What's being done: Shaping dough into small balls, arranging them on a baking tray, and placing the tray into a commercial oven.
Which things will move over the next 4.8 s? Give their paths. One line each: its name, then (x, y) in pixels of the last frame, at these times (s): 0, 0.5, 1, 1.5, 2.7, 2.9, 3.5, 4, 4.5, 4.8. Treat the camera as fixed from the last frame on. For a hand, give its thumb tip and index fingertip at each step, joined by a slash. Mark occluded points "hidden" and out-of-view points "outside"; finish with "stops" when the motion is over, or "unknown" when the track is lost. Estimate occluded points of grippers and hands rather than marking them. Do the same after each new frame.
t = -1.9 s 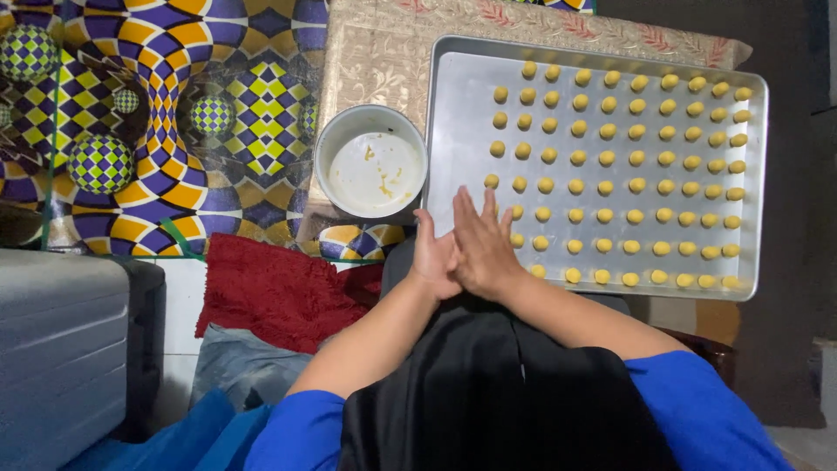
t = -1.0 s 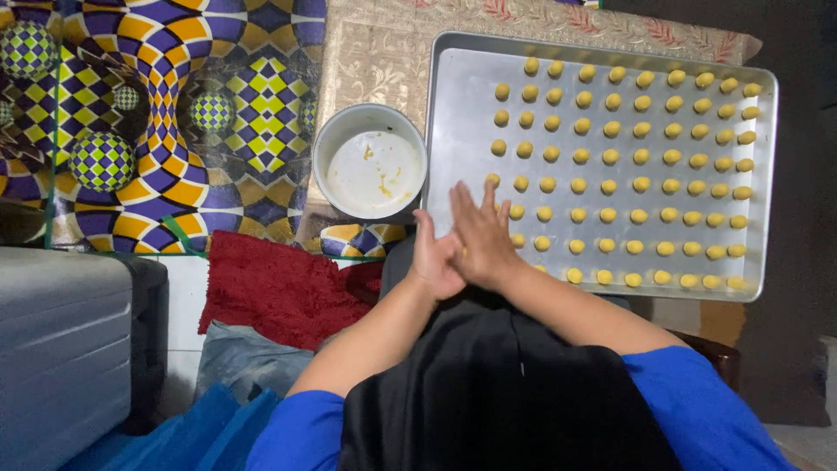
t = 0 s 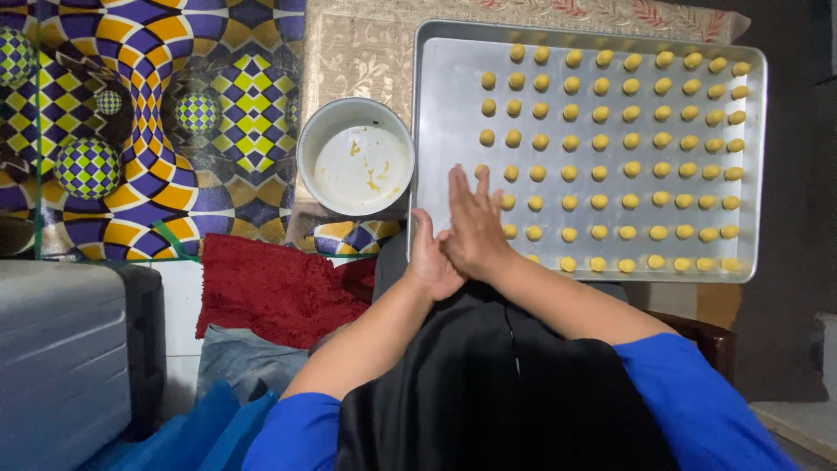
yellow dough ball: hidden hidden (458, 241) (510, 218) (493, 53) stops
left hand: (406, 207)/(477, 204) (410, 206)/(479, 210) (399, 208)/(458, 205) (420, 195)/(448, 204) (438, 203)/(456, 212) (438, 204)/(456, 212) (437, 204)/(457, 212) (446, 209)/(463, 218) stops
right hand: (435, 242)/(448, 177) (424, 249)/(440, 185) (450, 244)/(444, 221) (502, 222)/(501, 207) (490, 58)/(497, 46) (489, 58)/(497, 46) (493, 57)/(500, 44) (477, 164)/(483, 150) (482, 161)/(491, 150) (480, 146)/(489, 126)

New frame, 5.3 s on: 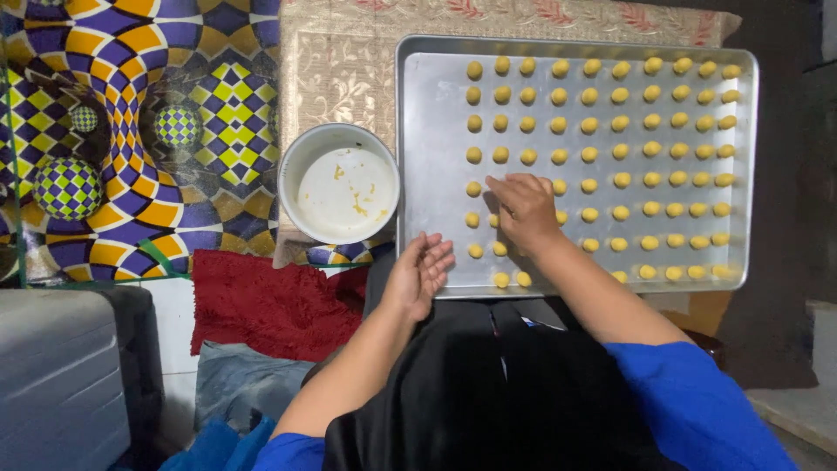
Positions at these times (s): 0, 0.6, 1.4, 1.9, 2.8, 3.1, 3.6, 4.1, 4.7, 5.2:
metal baking tray: (575, 166) (575, 166) (575, 166) (574, 171) (585, 153) (603, 146) (599, 133) (606, 98) (596, 99) (581, 121)
left hand: (423, 235)/(441, 237) (414, 234)/(421, 232) (344, 231)/(361, 240) (391, 235)/(390, 243) (461, 283)/(443, 274) (482, 291)/(465, 291) (461, 153)/(439, 134) (448, 137)/(433, 116) (432, 183)/(430, 178) (426, 241)/(422, 239)
right hand: (502, 200)/(487, 185) (587, 272)/(585, 266) (573, 285)/(571, 280) (608, 291)/(611, 305) (651, 250)/(651, 248) (648, 241)/(659, 236) (590, 268)/(606, 257) (643, 213)/(663, 191) (675, 198)/(693, 180) (660, 255)/(675, 230)

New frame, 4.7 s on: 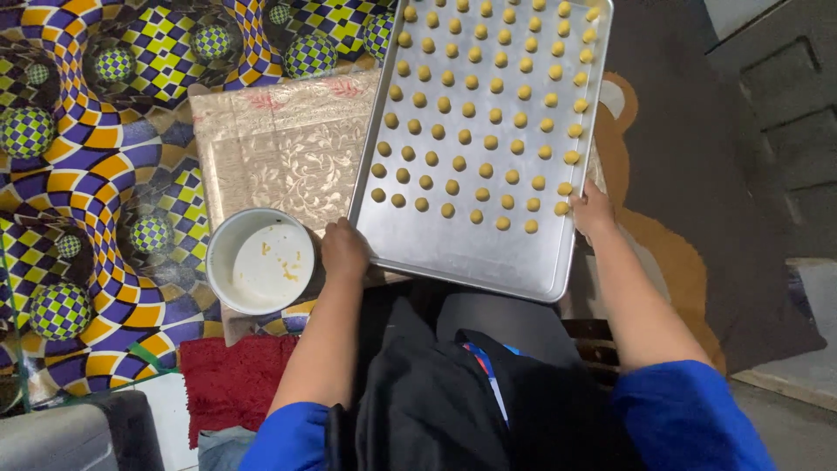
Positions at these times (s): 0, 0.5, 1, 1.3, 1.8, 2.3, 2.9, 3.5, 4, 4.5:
metal baking tray: (481, 128) (473, 156) (448, 140) (448, 144) (446, 177) (441, 185) (440, 180) (434, 136) (439, 132) (424, 106)
left hand: (350, 234)/(348, 230) (357, 287)/(354, 286) (363, 283)/(355, 278) (366, 286)/(352, 274) (358, 313)/(344, 297) (356, 318)/(344, 298) (355, 318)/(343, 297) (359, 285)/(343, 269) (352, 203)/(337, 205) (337, 158)/(330, 176)
right hand: (570, 199)/(584, 179) (574, 252)/(584, 226) (563, 202)/(565, 183) (562, 216)/(573, 198) (572, 258)/(574, 246) (556, 275)/(556, 264) (548, 273)/(541, 260) (552, 211)/(560, 196) (549, 160)/(550, 160) (545, 117)/(543, 133)

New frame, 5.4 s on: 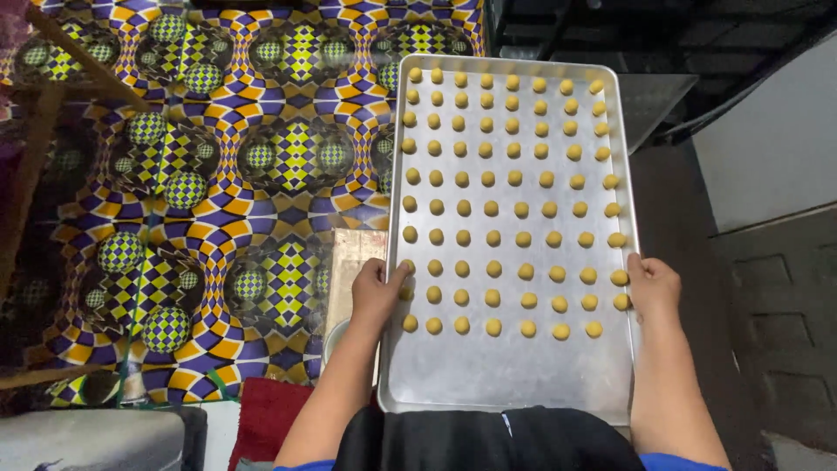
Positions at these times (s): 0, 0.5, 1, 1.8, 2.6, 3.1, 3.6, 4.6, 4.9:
metal baking tray: (510, 220) (508, 208) (547, 211) (474, 198) (464, 200) (400, 176) (371, 178) outside outside
left hand: (404, 264)/(390, 277) (380, 263)/(373, 278) (421, 264)/(414, 275) (342, 248)/(332, 262) (329, 223)/(328, 227) (261, 191)/(269, 189) (238, 170)/(233, 177) outside outside
right hand: (630, 257)/(627, 267) (640, 256)/(635, 266) (677, 260)/(672, 269) (607, 258)/(599, 281) (581, 282)/(569, 302) (500, 284)/(487, 301) (469, 275)/(465, 288) (446, 30)/(429, 51) outside

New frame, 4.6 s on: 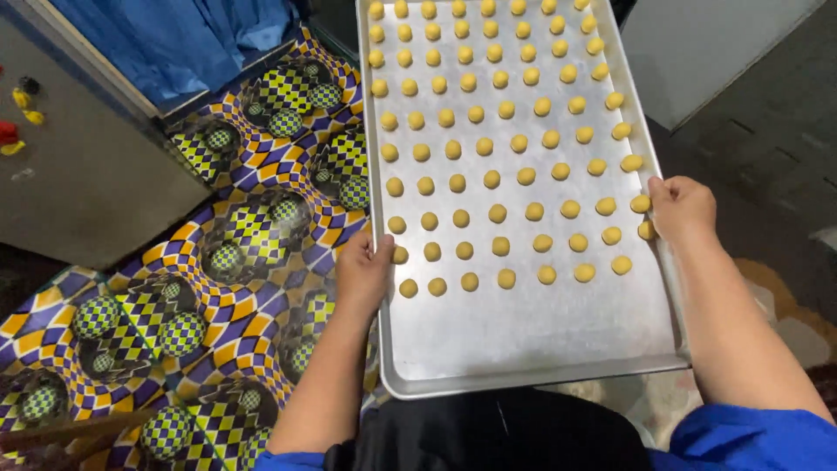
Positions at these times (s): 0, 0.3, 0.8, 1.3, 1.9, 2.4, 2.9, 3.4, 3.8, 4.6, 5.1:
metal baking tray: (507, 164) (455, 53) outside outside outside outside outside outside outside outside outside
left hand: (389, 238)/(381, 257) (349, 141)/(342, 159) (250, 2)/(236, 17) outside outside outside outside outside outside outside outside
right hand: (656, 183)/(660, 208) (601, 90)/(607, 113) outside outside outside outside outside outside outside outside outside

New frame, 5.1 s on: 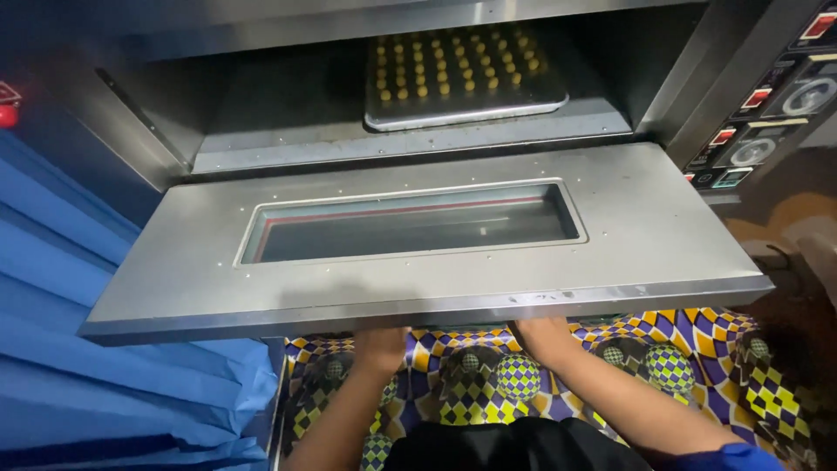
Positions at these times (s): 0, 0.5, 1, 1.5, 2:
steel oven door with window: (413, 228) (414, 221) (414, 197) (416, 147) (402, 124)
left hand: (412, 338)/(404, 331) (403, 331)/(398, 323) (394, 282)/(393, 259) (377, 167)/(369, 136) (383, 113)/(369, 72)
right hand: (513, 341)/(507, 322) (517, 326)/(517, 309) (537, 281)/(536, 263) (530, 162)/(530, 129) (500, 95)/(522, 68)

